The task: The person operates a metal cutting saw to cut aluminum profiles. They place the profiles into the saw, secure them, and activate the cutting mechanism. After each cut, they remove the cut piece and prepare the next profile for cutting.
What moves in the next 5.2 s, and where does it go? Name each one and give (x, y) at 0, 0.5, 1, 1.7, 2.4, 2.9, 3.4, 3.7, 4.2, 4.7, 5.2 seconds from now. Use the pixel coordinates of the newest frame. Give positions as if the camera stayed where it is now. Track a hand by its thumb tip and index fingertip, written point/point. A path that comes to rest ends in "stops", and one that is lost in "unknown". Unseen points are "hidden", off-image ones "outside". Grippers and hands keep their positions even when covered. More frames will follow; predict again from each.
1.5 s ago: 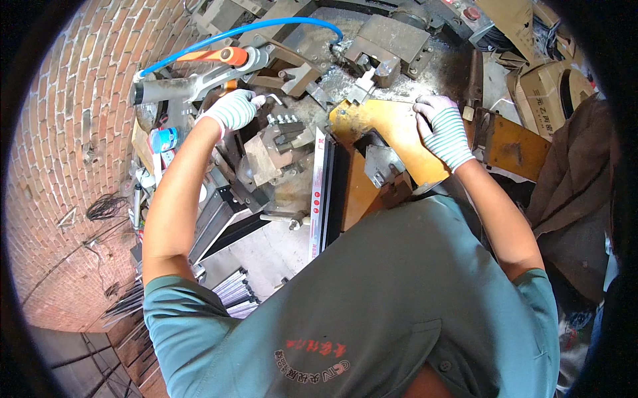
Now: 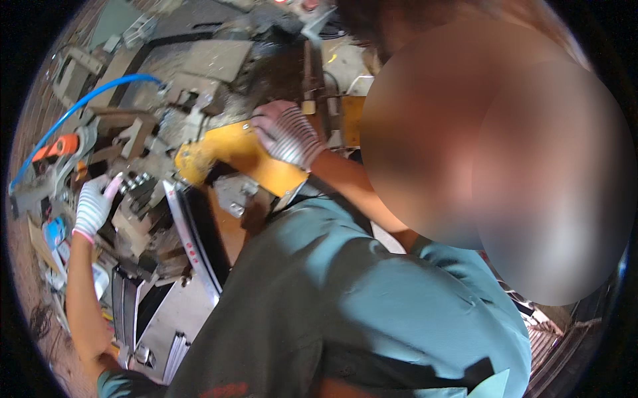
metal hex key: (122, 176) (129, 171) (119, 163) (122, 174) (125, 173) (126, 163) (132, 171) (134, 170) (133, 173) (129, 165) (134, 173)
left hand: (119, 178)/(109, 190) (127, 176)/(122, 187) (118, 171)/(112, 178) (121, 177)/(107, 186) (124, 177)/(114, 188) (123, 167)/(114, 173) (130, 172)/(117, 183) (132, 170)/(119, 183) (132, 175)/(126, 191) (128, 168)/(124, 181) (131, 173)/(129, 184)

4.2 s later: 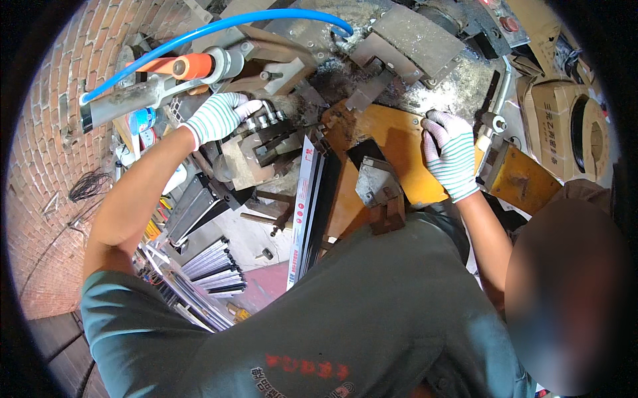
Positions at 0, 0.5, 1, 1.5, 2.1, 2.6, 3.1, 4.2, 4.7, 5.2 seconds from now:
metal hex key: (262, 102) (258, 92) (258, 98) (254, 93) (271, 94) (266, 98) (270, 98) (271, 101) (267, 86) (228, 188)
left hand: (261, 105)/(246, 117) (257, 95)/(246, 105) (256, 97)/(249, 106) (248, 95)/(232, 97) (271, 95)/(250, 98) (263, 105)/(251, 93) (267, 101)/(258, 112) (268, 102)/(250, 110) (264, 87)/(252, 93) (231, 197)/(233, 202)
right hand: (429, 133)/(426, 123) (425, 130)/(425, 121) (420, 134)/(416, 123) (418, 130)/(422, 128) (426, 133)/(427, 125) (426, 132)/(427, 124) (426, 131)/(425, 122) (430, 133)/(428, 124) (427, 129)/(426, 121) (436, 146)/(435, 136)

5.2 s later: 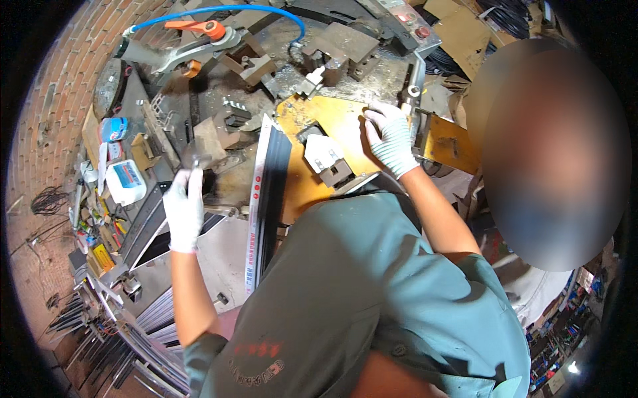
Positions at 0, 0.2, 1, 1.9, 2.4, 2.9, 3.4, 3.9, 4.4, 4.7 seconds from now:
metal hex key: (194, 164) (225, 202) (267, 218) (287, 276) (244, 287) (228, 293) (210, 301) (238, 217) (280, 174) (289, 158)
black aluminum profile with white label film: (264, 211) (264, 211) (264, 211) (264, 211) (262, 249) (272, 216) (283, 198) (342, 162) (360, 160) (368, 152)
left hand: (197, 171)/(197, 182) (226, 207)/(228, 208) (271, 223)/(273, 225) (293, 273)/(297, 276) (262, 284)/(248, 285) (254, 309)/(241, 308) (229, 303)/(210, 296) (251, 234)/(228, 214) (286, 198)/(267, 171) (294, 180)/(278, 145)
right hand: (369, 123)/(367, 114) (394, 143)/(395, 132) (402, 75)/(403, 57) outside (258, 270)/(247, 259) (262, 270)/(252, 257) (270, 260)/(257, 234) (344, 188)/(351, 155) (381, 176)/(394, 148) (391, 167)/(403, 137)

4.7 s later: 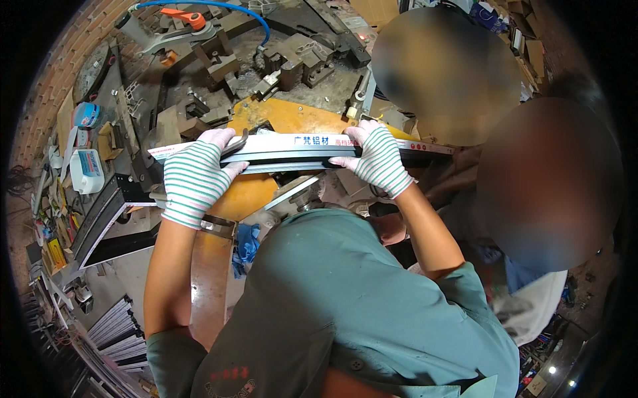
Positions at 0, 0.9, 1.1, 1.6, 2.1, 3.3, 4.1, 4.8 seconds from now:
metal hex key: (237, 144) (201, 217) (199, 228) (206, 232) (193, 222) (247, 56) (260, 62) (263, 57)
black aluminum profile with white label film: (314, 150) (359, 143) (367, 142) (391, 131) (379, 131) (359, 142) stops
left hand: (240, 167)/(229, 130) (206, 216)/(201, 207) (204, 228)/(201, 223) (209, 234)/(206, 229) (198, 232)/(203, 228) (184, 238)/(177, 238) (192, 244)/(189, 242) (193, 245)/(191, 243)
right hand: (335, 164)/(348, 135) (375, 157)/(390, 139) (382, 159)/(396, 143) (396, 151)/(409, 136) (362, 133)/(367, 109) (253, 59)/(251, 57) (257, 58)/(261, 59) (258, 58)/(267, 55)

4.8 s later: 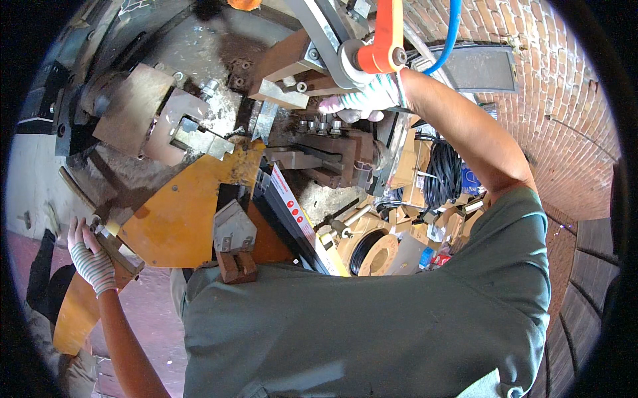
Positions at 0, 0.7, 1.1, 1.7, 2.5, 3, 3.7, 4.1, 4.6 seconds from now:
metal hex key: (321, 112) (329, 108) (331, 106) (308, 107) (309, 112) hidden hidden hidden hidden
right hand: (318, 114)/(323, 109) (331, 117)/(337, 105) (330, 115)/(326, 109) (309, 121)/(314, 121) (312, 125)/(319, 123) (309, 103)/(334, 119) (310, 110)/(316, 105) (307, 106)/(309, 102) (302, 107)/(304, 102)

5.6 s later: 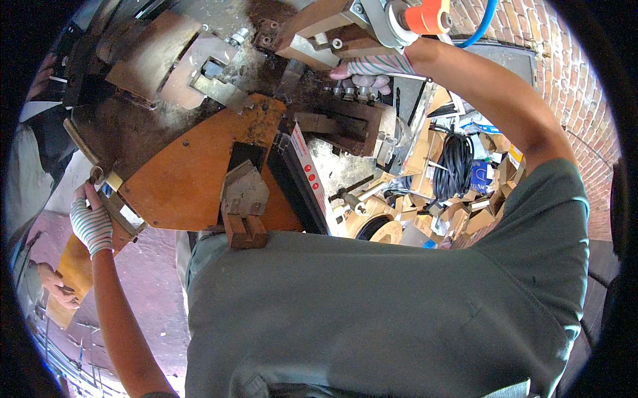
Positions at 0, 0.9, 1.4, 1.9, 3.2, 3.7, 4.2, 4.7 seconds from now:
metal hex key: hidden (352, 78) (347, 77) (326, 80) (331, 77) (333, 76) (327, 80) (328, 80)
right hand: (328, 76)/(338, 83) (356, 82)/(354, 79) (353, 84)/(346, 80) (326, 88)/(337, 89) (333, 73)/(341, 89) (331, 64)/(338, 81) (293, 39)/(296, 53) (297, 36)/(295, 47)

